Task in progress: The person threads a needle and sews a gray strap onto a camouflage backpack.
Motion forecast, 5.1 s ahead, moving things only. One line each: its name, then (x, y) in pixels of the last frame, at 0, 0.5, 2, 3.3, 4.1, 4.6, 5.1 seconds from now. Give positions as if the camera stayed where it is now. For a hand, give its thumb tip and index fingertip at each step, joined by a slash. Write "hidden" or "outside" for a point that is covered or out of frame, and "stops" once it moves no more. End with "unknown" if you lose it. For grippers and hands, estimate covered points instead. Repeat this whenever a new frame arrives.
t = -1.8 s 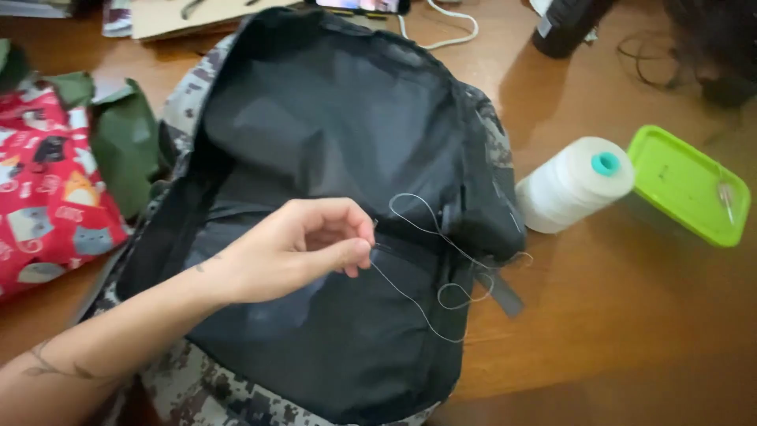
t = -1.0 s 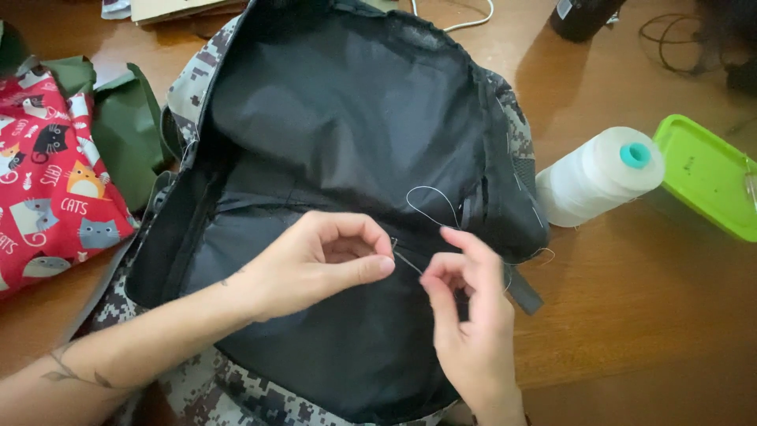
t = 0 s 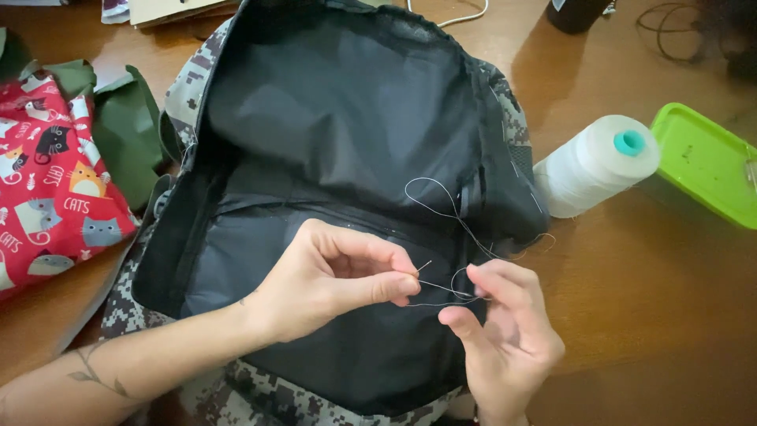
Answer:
sewing needle: (422, 267) (427, 290) hidden (439, 300) (430, 297) (431, 290) (427, 305)
length of white thread: (455, 291) (453, 294) (462, 298) (462, 300) (462, 275) (441, 295) (440, 280)
left hand: (412, 289)/(412, 287) (415, 303)/(413, 300) (417, 294)/(415, 296) (421, 304)/(420, 310) (419, 307)/(418, 310) (417, 299)/(417, 296) (408, 320)/(405, 310)
right hand: (447, 309)/(473, 275) (464, 296)/(453, 302) (477, 297)/(464, 295) (480, 316)/(461, 271) (437, 317)/(425, 293) (453, 292)/(448, 302) (448, 316)/(449, 318)

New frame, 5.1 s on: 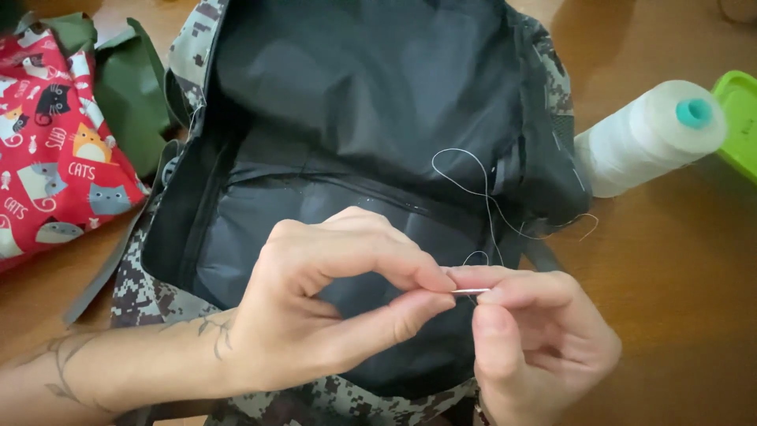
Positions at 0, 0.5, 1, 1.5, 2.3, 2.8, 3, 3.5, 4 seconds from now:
left hand: (446, 307)/(442, 296) (444, 310)/(440, 301) (444, 309)/(440, 300) (444, 304)/(441, 299) (443, 303)/(444, 299) (444, 305)/(445, 296) (443, 303)/(444, 294) (443, 301)/(445, 296) (441, 292)/(445, 289)

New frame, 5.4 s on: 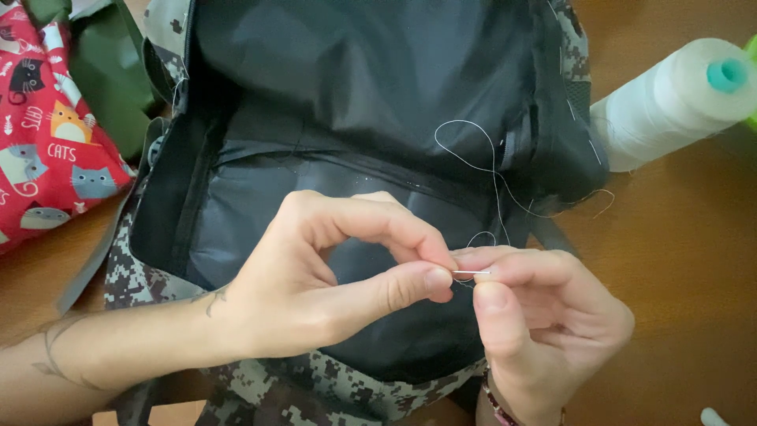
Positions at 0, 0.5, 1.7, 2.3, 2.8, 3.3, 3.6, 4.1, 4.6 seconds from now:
length of white thread: (485, 243) (486, 243) (488, 243) (488, 243) (488, 243) (488, 243) (486, 243) (487, 239) (487, 265)
right hand: (485, 278)/(485, 279) (487, 278)/(488, 280) (485, 278)/(488, 279) (483, 277)/(487, 279) (484, 278)/(488, 278) (486, 277)/(489, 273) (481, 291)/(485, 270) (489, 280)/(480, 279) (538, 247)/(517, 246)

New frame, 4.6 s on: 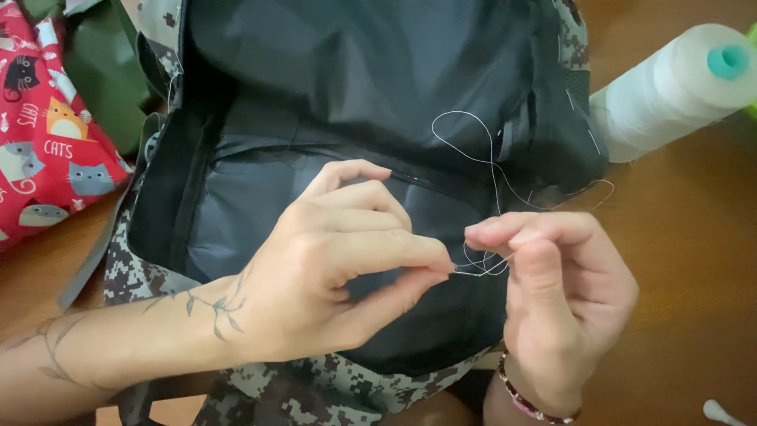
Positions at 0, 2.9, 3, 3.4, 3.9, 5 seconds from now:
sewing needle: (464, 273) hidden hidden hidden hidden (360, 165)
length of white thread: (485, 258) (390, 150) (390, 146) (448, 191) (509, 221) (675, 191)
right hand: (536, 239)/(515, 238) (658, 239)/(641, 244) (665, 243)/(644, 242) (742, 234)/(716, 230) outside outside/(729, 189)

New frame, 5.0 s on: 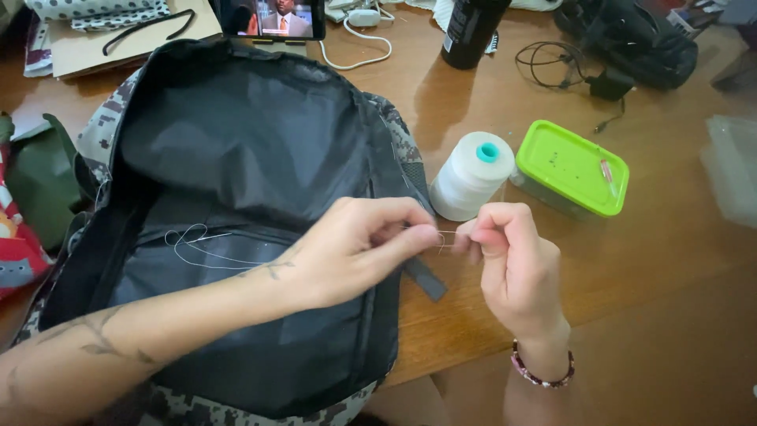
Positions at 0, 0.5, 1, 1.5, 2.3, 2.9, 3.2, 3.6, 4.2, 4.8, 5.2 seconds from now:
length of white thread: (444, 239) (387, 216) (384, 151) (410, 142) (398, 296) (355, 262) (353, 226) (352, 311) (344, 363) (339, 358) (334, 346)
pink seam ripper: (607, 174) (607, 174) (607, 174) (607, 174) (607, 174) (607, 174) (607, 174) (607, 174) (607, 174) (607, 174) (549, 244)
left hand: (434, 235)/(430, 252) (344, 217)/(338, 242) (275, 212)/(275, 253) (207, 225)/(199, 261) (419, 262)/(399, 281) (250, 209)/(255, 245) (187, 179)/(189, 216) (304, 250)/(295, 230) (478, 224)/(474, 240) (448, 235)/(427, 236) (449, 230)/(422, 236)
right hand: (489, 225)/(479, 234) (462, 204)/(457, 209) (556, 75)/(529, 81) (714, 37)/(688, 45) (440, 270)/(440, 259) (525, 64)/(524, 64) (516, 240)/(512, 238) (417, 370)/(414, 365) outside/(392, 413) (611, 169)/(628, 173) (555, 245)/(558, 241)

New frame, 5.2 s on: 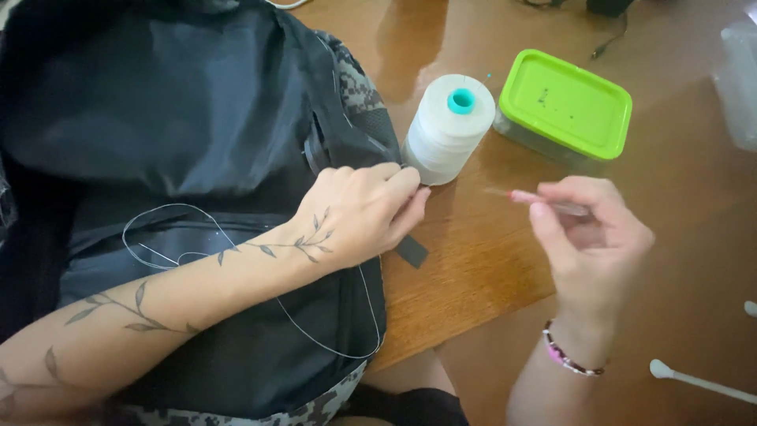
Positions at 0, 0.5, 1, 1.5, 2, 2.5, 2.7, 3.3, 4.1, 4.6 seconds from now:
length of white thread: (310, 335) (305, 332) (301, 330) (294, 321) (294, 320) (287, 319) (281, 321) (271, 336) (322, 329) (380, 253)
large spool of white thread: (448, 129) (448, 129) (448, 129) (448, 129) (448, 129) (448, 129) (448, 129) (636, 179) (687, 125) (658, 107)
pink seam ripper: (535, 199) (482, 180) (468, 181) (459, 172) (449, 181) (451, 210) (449, 204) stops
left hand: (423, 193)/(394, 203) (392, 187)/(379, 209) (412, 181)/(392, 196) (432, 142)/(427, 142) (432, 135)/(440, 112) (442, 149)/(432, 125) (443, 150)/(417, 132) (380, 173)/(357, 221) (384, 199)/(358, 244) (381, 218)/(389, 199)
right hand: (541, 198)/(544, 194) (512, 170)/(499, 174) (487, 170)/(482, 177) (485, 164)/(464, 170) (465, 173)/(442, 178) (459, 204)/(458, 207) (448, 193)/(485, 147) (578, 183)/(684, 155) (625, 154)/(721, 131) (598, 141)/(711, 110)

